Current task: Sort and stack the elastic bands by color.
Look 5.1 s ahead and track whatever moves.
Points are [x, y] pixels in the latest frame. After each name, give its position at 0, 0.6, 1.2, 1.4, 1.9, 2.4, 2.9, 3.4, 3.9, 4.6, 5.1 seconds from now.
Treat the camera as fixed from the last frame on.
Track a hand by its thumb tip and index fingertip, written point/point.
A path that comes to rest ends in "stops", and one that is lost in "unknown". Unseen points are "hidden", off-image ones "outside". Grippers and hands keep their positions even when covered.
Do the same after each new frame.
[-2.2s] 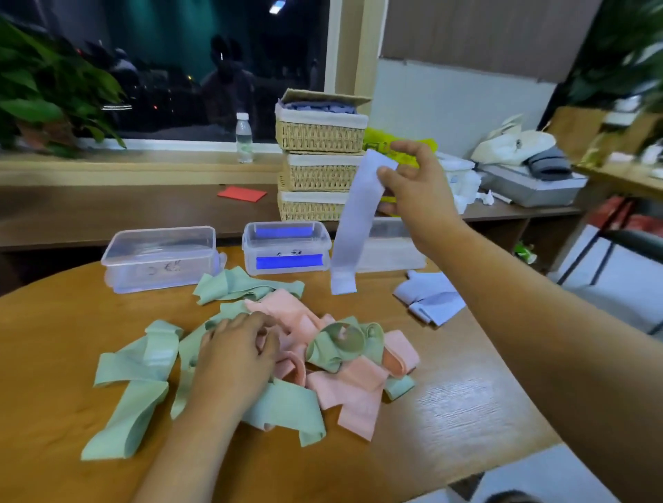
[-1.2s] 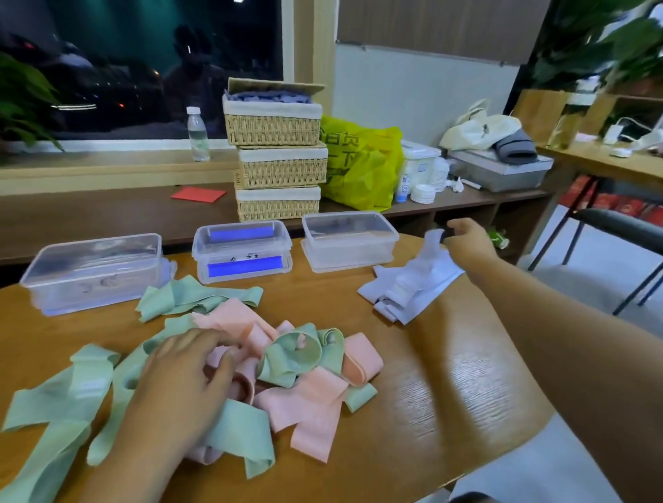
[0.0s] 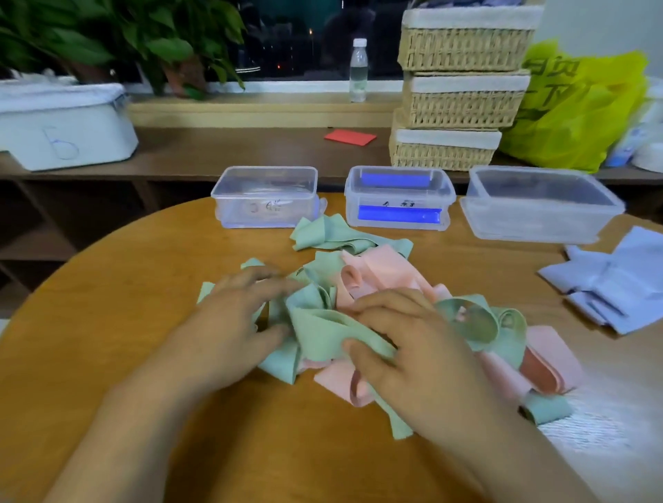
green elastic band: [337, 337] [364, 355] [365, 348] [380, 345] [379, 347] [385, 361] [403, 348] [364, 314] [353, 339] [382, 369] [477, 472]
green elastic band: [282, 347] [282, 347] [282, 347] [286, 327] [318, 298] [360, 300] [327, 299] [317, 334] [309, 330] hidden hidden
green elastic band: [228, 282] [228, 282] [228, 282] [228, 282] [228, 282] [228, 282] [228, 282] [228, 282] [223, 331] [296, 176] [481, 280]
left hand: [286, 325]/[308, 280] [313, 363]/[312, 304] [275, 356]/[306, 315] [281, 382]/[290, 346] [311, 285]/[315, 275] [340, 293]/[355, 284] [369, 289]/[382, 273] [211, 194]/[265, 219] [234, 262]/[245, 254] [279, 84]/[286, 114] [426, 184]/[451, 242]
right hand: [351, 342]/[347, 332] [395, 369]/[405, 362] [366, 331]/[367, 317] [386, 314]/[394, 306] [379, 319]/[376, 301] [376, 314]/[384, 281] [402, 287]/[410, 262] [355, 282]/[337, 284] [340, 294]/[327, 277] [373, 282]/[350, 242] [497, 306]/[489, 249]

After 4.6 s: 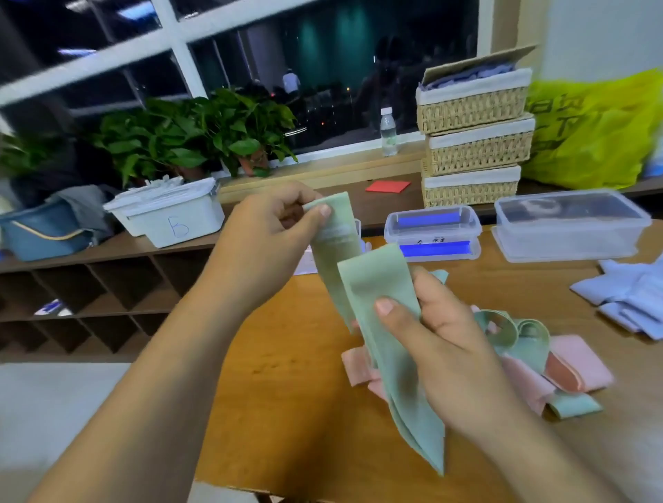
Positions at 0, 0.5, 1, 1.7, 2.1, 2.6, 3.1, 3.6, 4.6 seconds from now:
green elastic band: [399, 353] [467, 414] [489, 418] outside [648, 365] [648, 412] outside hidden hidden
green elastic band: [337, 249] [413, 292] [465, 390] hidden hidden hidden hidden hidden hidden
green elastic band: [497, 330] hidden hidden [490, 340] [507, 321] [593, 391] [588, 384] [569, 348] [609, 355]
left hand: [325, 203]/[329, 216] [388, 252]/[410, 275] [448, 298]/[457, 297] [462, 345]/[485, 332] [501, 268]/[499, 286] [614, 255]/[620, 223] [617, 269]/[603, 255] [604, 217]/[572, 215] [607, 189]/[586, 183]
right hand: [379, 298]/[363, 279] [432, 303]/[415, 277] [451, 314]/[457, 282] outside [654, 265]/[628, 252] [586, 292]/[561, 270] [596, 294]/[574, 269] [544, 343]/[532, 301] [599, 313]/[576, 282]

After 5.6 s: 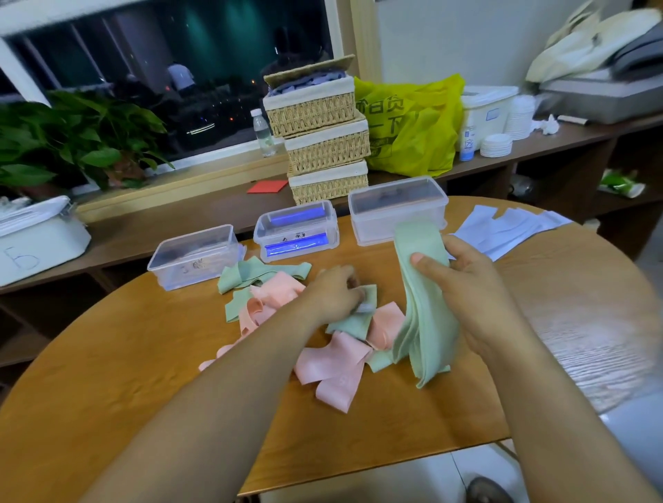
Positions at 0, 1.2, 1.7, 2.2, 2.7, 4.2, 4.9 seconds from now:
green elastic band: [355, 319] [360, 315] [366, 338] [365, 338] [279, 372] [81, 434] [88, 374]
green elastic band: [249, 274] [249, 274] [254, 271] [247, 273] [200, 261] [42, 390] [38, 405]
left hand: [365, 288]/[361, 289] [330, 224]/[329, 232] [230, 263]/[237, 256] [227, 274]/[222, 279] [155, 260]/[161, 255] [23, 394]/[61, 416] [60, 300]/[62, 302]
right hand: [416, 252]/[413, 239] [371, 255]/[341, 277] [358, 276]/[344, 276] [356, 276]/[344, 276] [271, 298]/[258, 296] [60, 375]/[52, 373] [69, 418]/[75, 414]

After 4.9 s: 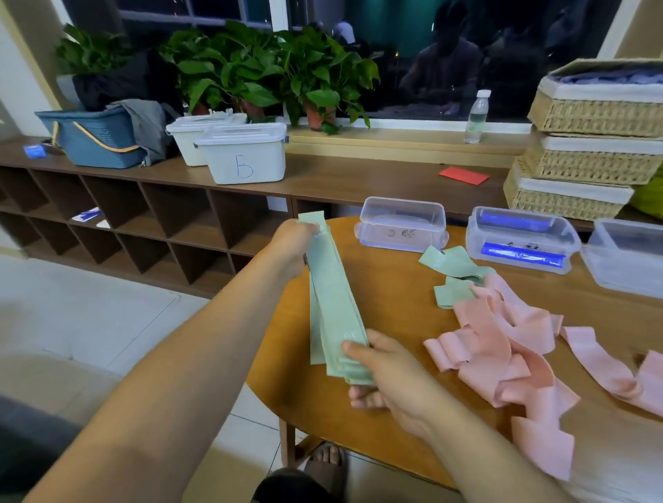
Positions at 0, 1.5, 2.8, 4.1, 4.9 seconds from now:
green elastic band: [337, 303] [321, 275] [377, 251] stops
green elastic band: [454, 294] [454, 294] [454, 294] [430, 285] [433, 285]
green elastic band: [454, 262] [454, 262] [454, 262] [445, 262] [473, 251]
left hand: [318, 224]/[314, 226] [305, 207]/[308, 211] [435, 268]/[430, 260] [420, 283]/[407, 260] [416, 260]/[422, 261]
right hand: [342, 341]/[338, 338] [317, 301]/[317, 293] [536, 301]/[529, 291] [454, 264]/[466, 258] [473, 241]/[465, 231]

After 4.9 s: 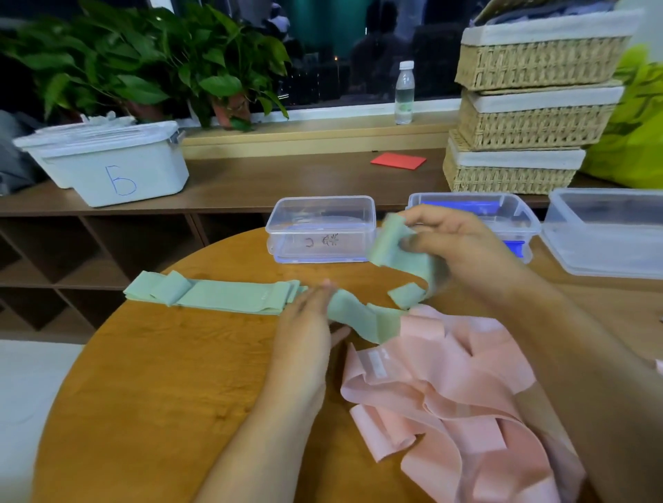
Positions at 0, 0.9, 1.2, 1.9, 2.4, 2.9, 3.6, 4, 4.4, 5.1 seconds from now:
green elastic band: [357, 314] [313, 283] [290, 298] [297, 374] hidden hidden hidden hidden hidden hidden
green elastic band: [406, 257] [322, 267] [300, 275] [292, 264] [302, 278] [274, 239] [237, 307] [209, 273] [218, 291] [218, 291]
left hand: [329, 282]/[341, 281] [275, 236]/[256, 195] [221, 215]/[201, 180] [237, 221]/[227, 187] [156, 315]/[165, 305] [152, 302]/[132, 266] [167, 270]/[151, 263] [123, 272]/[86, 265] [141, 269]/[126, 255] [251, 300]/[256, 297]
right hand: [403, 243]/[388, 231] [348, 301]/[347, 284] [334, 277]/[327, 250] [308, 295]/[291, 278] [258, 243]/[248, 247] [232, 211]/[222, 221] [222, 321]/[232, 320] [272, 271]/[263, 273] [273, 274]/[267, 276] [438, 274]/[422, 269]

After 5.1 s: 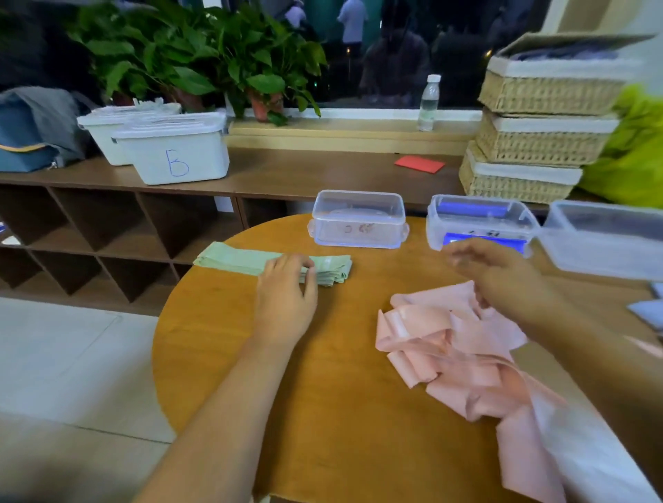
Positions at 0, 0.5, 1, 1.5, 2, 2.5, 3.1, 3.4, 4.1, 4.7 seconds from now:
pink elastic band: [556, 341] [556, 341] [595, 367] outside outside outside outside outside outside hidden
pink elastic band: [526, 436] [526, 436] [526, 436] [526, 436] [601, 410] [602, 420] [622, 424] [639, 418] [614, 424] [627, 424]
pink elastic band: hidden [479, 382] [479, 381] [480, 380] [509, 325] [467, 367] [541, 346] [560, 367] [543, 415] [559, 400]
pink elastic band: hidden hidden [454, 342] [454, 342] hidden hidden hidden [462, 368] [452, 341] [549, 392]
left hand: [310, 268]/[312, 267] [453, 324]/[458, 326] [511, 377]/[525, 371] [502, 375]/[489, 367] [479, 304]/[503, 297] [470, 335]/[458, 316] [547, 325]/[557, 315] [487, 390]/[478, 359] [389, 273]/[401, 291] [534, 269]/[516, 285]
right hand: [459, 257]/[447, 252] [607, 318]/[594, 309] [636, 376]/[593, 349] [533, 381]/[521, 368] [600, 338]/[602, 338] [575, 340]/[565, 334] [571, 337]/[560, 327] [632, 316]/[613, 301] outside/[652, 298] [621, 293]/[624, 280]

